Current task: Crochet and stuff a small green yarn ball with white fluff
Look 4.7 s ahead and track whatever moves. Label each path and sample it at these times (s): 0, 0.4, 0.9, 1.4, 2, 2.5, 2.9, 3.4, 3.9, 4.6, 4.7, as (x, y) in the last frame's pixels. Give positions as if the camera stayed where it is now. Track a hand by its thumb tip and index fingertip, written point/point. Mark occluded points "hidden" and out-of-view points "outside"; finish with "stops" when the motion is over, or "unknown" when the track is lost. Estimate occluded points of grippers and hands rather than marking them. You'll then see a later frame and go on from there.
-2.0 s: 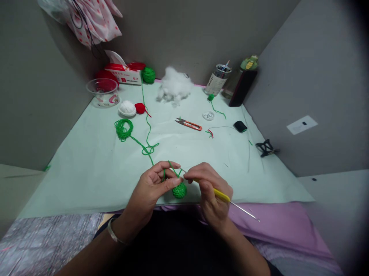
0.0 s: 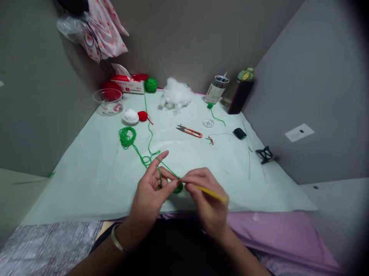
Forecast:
yellow-handled crochet hook: (212, 194) (237, 176) (225, 188) (223, 191) (215, 195) (215, 187) (226, 195) (215, 180) (215, 186) stops
small green crocheted ball: (178, 187) (171, 190) (175, 193) (175, 194) (178, 197) (179, 188) (174, 193) (177, 185) (177, 184) (182, 192) (181, 189)
left hand: (182, 180)/(168, 152) (175, 176)/(169, 155) (180, 177)/(173, 176) (180, 178)/(174, 179) (185, 184)/(174, 178) (183, 179)/(175, 171) (183, 177)/(179, 168) (181, 177)/(177, 174) (183, 180)/(175, 158) (187, 183)/(180, 158) (186, 180)/(181, 160)
right hand: (187, 182)/(180, 180) (222, 172)/(212, 177) (200, 181)/(191, 180) (196, 183)/(188, 182) (188, 187)/(180, 184) (191, 182)/(183, 180) (198, 184)/(190, 180) (197, 176)/(188, 177) (191, 180)/(184, 180) stops

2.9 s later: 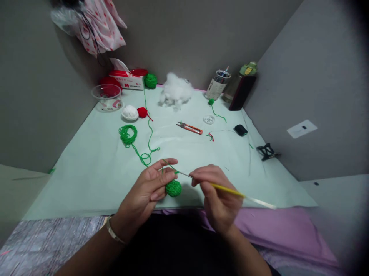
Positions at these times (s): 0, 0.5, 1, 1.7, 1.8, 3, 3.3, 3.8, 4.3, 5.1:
yellow-handled crochet hook: (226, 190) (215, 176) (215, 181) (213, 182) (214, 181) (224, 178) (216, 188) (225, 174) (227, 174) (147, 171)
small green crocheted ball: (174, 189) (176, 181) (176, 180) (181, 188) (180, 185) (186, 184) (168, 177) (174, 184) (170, 189) (130, 148)
left hand: (182, 172)/(179, 164) (180, 173)/(177, 170) (182, 176)/(174, 154) (186, 178)/(180, 154) (185, 176)/(180, 156) (185, 178)/(183, 158) (183, 172)/(180, 156) (180, 169)/(179, 158) (182, 172)/(181, 157) (121, 126)/(125, 138)
right hand: (198, 180)/(189, 176) (196, 172)/(187, 173) (190, 176)/(183, 175) (191, 176)/(183, 175) (190, 177)/(183, 176) (203, 174)/(195, 175) (188, 180)/(180, 174) (207, 169)/(200, 171) (206, 170)/(200, 170) (188, 128)/(189, 124)

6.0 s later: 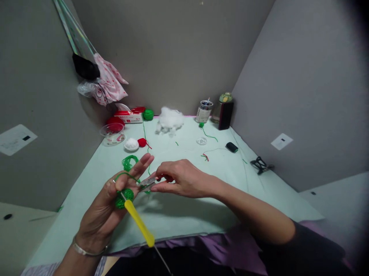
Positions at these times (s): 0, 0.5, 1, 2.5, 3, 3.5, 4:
yellow-handled crochet hook: (139, 222) (153, 197) (175, 163) (182, 161) (189, 157) (186, 159) (193, 156)
small green crocheted ball: (124, 199) (137, 183) (165, 169) (161, 165) (170, 177) (171, 173) (172, 169)
red thread snips: (154, 180) (167, 188) (176, 181) stops
loose green yarn strand: (140, 186) (149, 182) (136, 179) stops
left hand: (118, 180)/(119, 192) (137, 163)/(139, 173) (173, 157)/(170, 157) (170, 165)/(170, 166) (176, 165)/(178, 169) (178, 175)/(183, 179) (176, 165)/(179, 164)
right hand: (151, 190)/(156, 182) (162, 200)/(169, 194) (168, 166)/(171, 174) (173, 164)/(172, 168) (182, 151)/(183, 160) (178, 155)/(184, 164) (186, 145)/(190, 155)

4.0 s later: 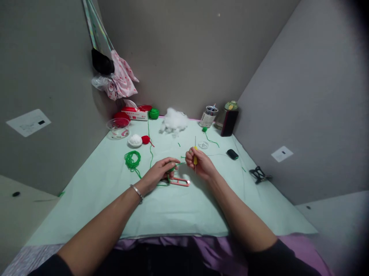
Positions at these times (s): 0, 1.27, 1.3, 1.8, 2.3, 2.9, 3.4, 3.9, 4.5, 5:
yellow-handled crochet hook: (195, 158) (195, 143) (198, 140) (201, 120) (151, 129) (173, 162) (181, 160) (190, 156) (187, 157) (184, 158)
small green crocheted ball: (172, 169) (181, 146) (184, 142) (195, 131) stops
loose green yarn strand: (138, 173) (138, 173) (138, 173) (138, 173) (138, 173) (151, 182) (134, 167) (138, 173) (138, 171) (137, 169)
left hand: (178, 164)/(181, 164) (170, 154)/(174, 162) (171, 154)/(174, 162) (175, 157)/(176, 166) (180, 172)/(177, 171) (151, 138)/(150, 158) (159, 143)/(157, 161) (169, 158)/(166, 159) (169, 162)/(171, 163) (165, 156)/(166, 154)
right hand: (190, 146)/(193, 157) (186, 144)/(185, 147) (188, 141)/(187, 143) (193, 120)/(194, 118) (148, 132)/(144, 134) (162, 166)/(159, 162) (170, 162)/(169, 164) (179, 154)/(179, 153) (175, 160)/(177, 159) (173, 160)/(176, 162)

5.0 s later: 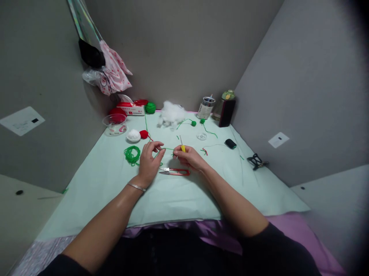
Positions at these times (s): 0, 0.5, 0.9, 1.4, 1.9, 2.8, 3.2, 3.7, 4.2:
yellow-handled crochet hook: (183, 150) (184, 149) (182, 149) (189, 144) (201, 146) (184, 142) (181, 151) (181, 151) (186, 148)
left hand: (164, 149)/(165, 147) (169, 151)/(170, 156) (174, 155)/(175, 153) (173, 155)/(170, 156) (171, 152)/(169, 154) (167, 148)/(165, 149) (170, 152)/(168, 154) (172, 152)/(170, 154) (172, 153)/(171, 155)
right hand: (173, 152)/(175, 153) (174, 150)/(176, 151) (173, 151)/(176, 152) (183, 144)/(182, 146) (195, 151)/(198, 152) (175, 141)/(172, 142) (170, 154)/(171, 155) (170, 156)/(172, 157) (175, 150)/(175, 152)

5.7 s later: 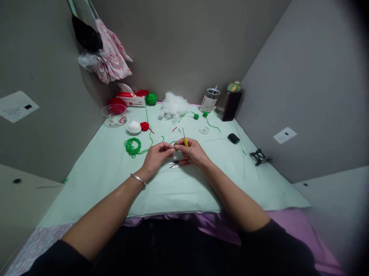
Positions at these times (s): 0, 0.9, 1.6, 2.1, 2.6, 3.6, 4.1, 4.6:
yellow-handled crochet hook: (186, 143) (193, 138) (192, 139) (191, 138) (191, 135) (186, 133) (184, 149) (193, 140)
left hand: (177, 150)/(174, 150) (171, 143)/(167, 145) (170, 142)/(166, 144) (169, 141)/(164, 145) (170, 142)/(166, 144) (171, 143)/(165, 146) (167, 140)/(166, 137) (171, 142)/(169, 144)
right hand: (173, 146)/(177, 146) (181, 138)/(180, 140) (180, 139)/(176, 139) (179, 140)/(176, 139) (184, 134)/(180, 136) (183, 136)/(184, 128) (183, 148)/(175, 147) (180, 141)/(176, 139)

